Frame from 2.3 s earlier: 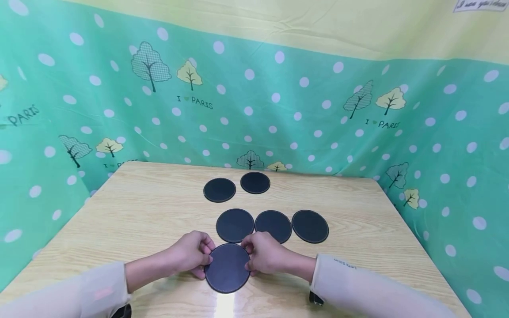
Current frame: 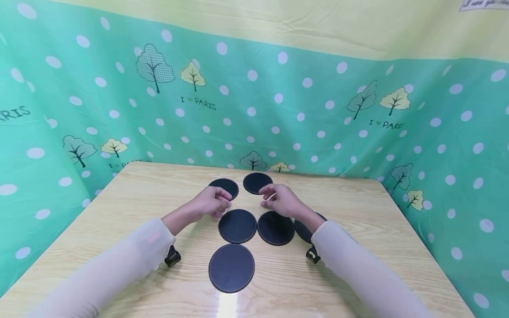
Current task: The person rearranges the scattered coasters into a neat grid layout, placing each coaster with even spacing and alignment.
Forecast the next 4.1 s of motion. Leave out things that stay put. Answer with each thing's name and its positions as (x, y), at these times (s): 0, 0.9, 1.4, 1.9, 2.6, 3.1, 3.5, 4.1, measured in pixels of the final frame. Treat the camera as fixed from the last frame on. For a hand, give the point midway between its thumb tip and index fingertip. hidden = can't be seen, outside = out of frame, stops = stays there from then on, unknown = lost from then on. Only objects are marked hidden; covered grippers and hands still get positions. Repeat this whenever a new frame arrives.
left hand: (226, 203) (234, 184) (238, 177) (242, 178) stops
right hand: (257, 200) (275, 179) (272, 180) (270, 181) (268, 179) (268, 177) stops

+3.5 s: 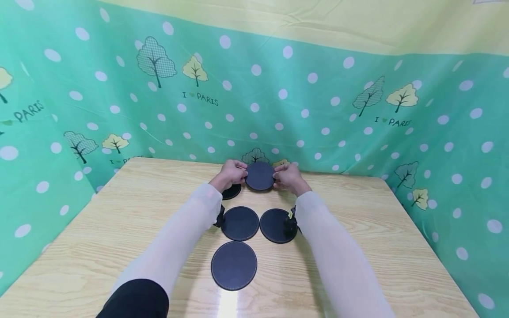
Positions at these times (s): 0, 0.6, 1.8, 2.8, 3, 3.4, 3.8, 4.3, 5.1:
round black coaster: (260, 176) (261, 177) (266, 189) (271, 214) (271, 219) (272, 232) (273, 245) (276, 257) (278, 268)
left hand: (244, 171) (245, 172) (248, 183) (251, 209) (250, 215) (251, 226) (251, 238) (254, 251) (257, 261)
right hand: (271, 173) (273, 173) (278, 183) (283, 205) (284, 211) (284, 223) (288, 234) (291, 246) (290, 262)

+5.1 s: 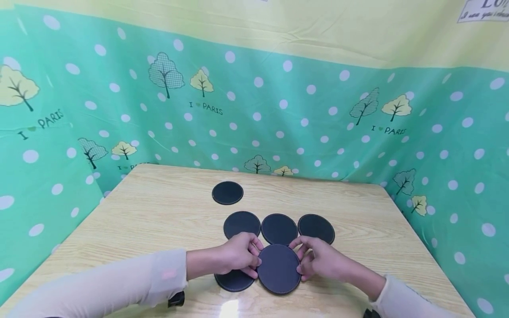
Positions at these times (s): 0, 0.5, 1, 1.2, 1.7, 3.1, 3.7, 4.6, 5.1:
left hand: (259, 262) (260, 263) (260, 264) (260, 264) (261, 264) (256, 250) (243, 223) (210, 194) (206, 190)
right hand: (291, 263) (293, 265) (293, 265) (293, 265) (296, 266) (285, 244) (271, 219) (252, 192) (246, 186)

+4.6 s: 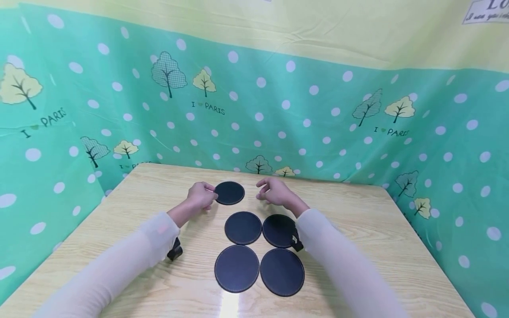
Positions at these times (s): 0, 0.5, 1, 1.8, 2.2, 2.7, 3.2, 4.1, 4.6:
round black coaster: (229, 193) (229, 193) (229, 193) (229, 193) (228, 192) (229, 189) (227, 185) (240, 184) (249, 188)
left hand: (212, 194) (207, 190) (206, 188) (211, 188) (212, 188) (213, 186) (211, 182) (223, 181) (231, 185)
right hand: (253, 193) (247, 186) (244, 188) (240, 187) (239, 187) (239, 183) (237, 180) (250, 180) (259, 183)

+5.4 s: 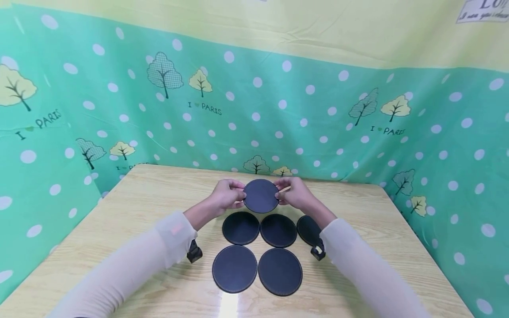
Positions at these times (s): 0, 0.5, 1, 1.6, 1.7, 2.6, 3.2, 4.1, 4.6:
round black coaster: (261, 195) (271, 204) (282, 218) (296, 229) (298, 231) (317, 253) (324, 263) (327, 269) (327, 270)
left hand: (242, 192) (252, 201) (263, 215) (276, 226) (278, 228) (299, 248) (304, 256) (304, 261) (304, 262)
right hand: (272, 191) (283, 200) (294, 211) (307, 222) (309, 224) (330, 246) (336, 258) (338, 267) (338, 268)

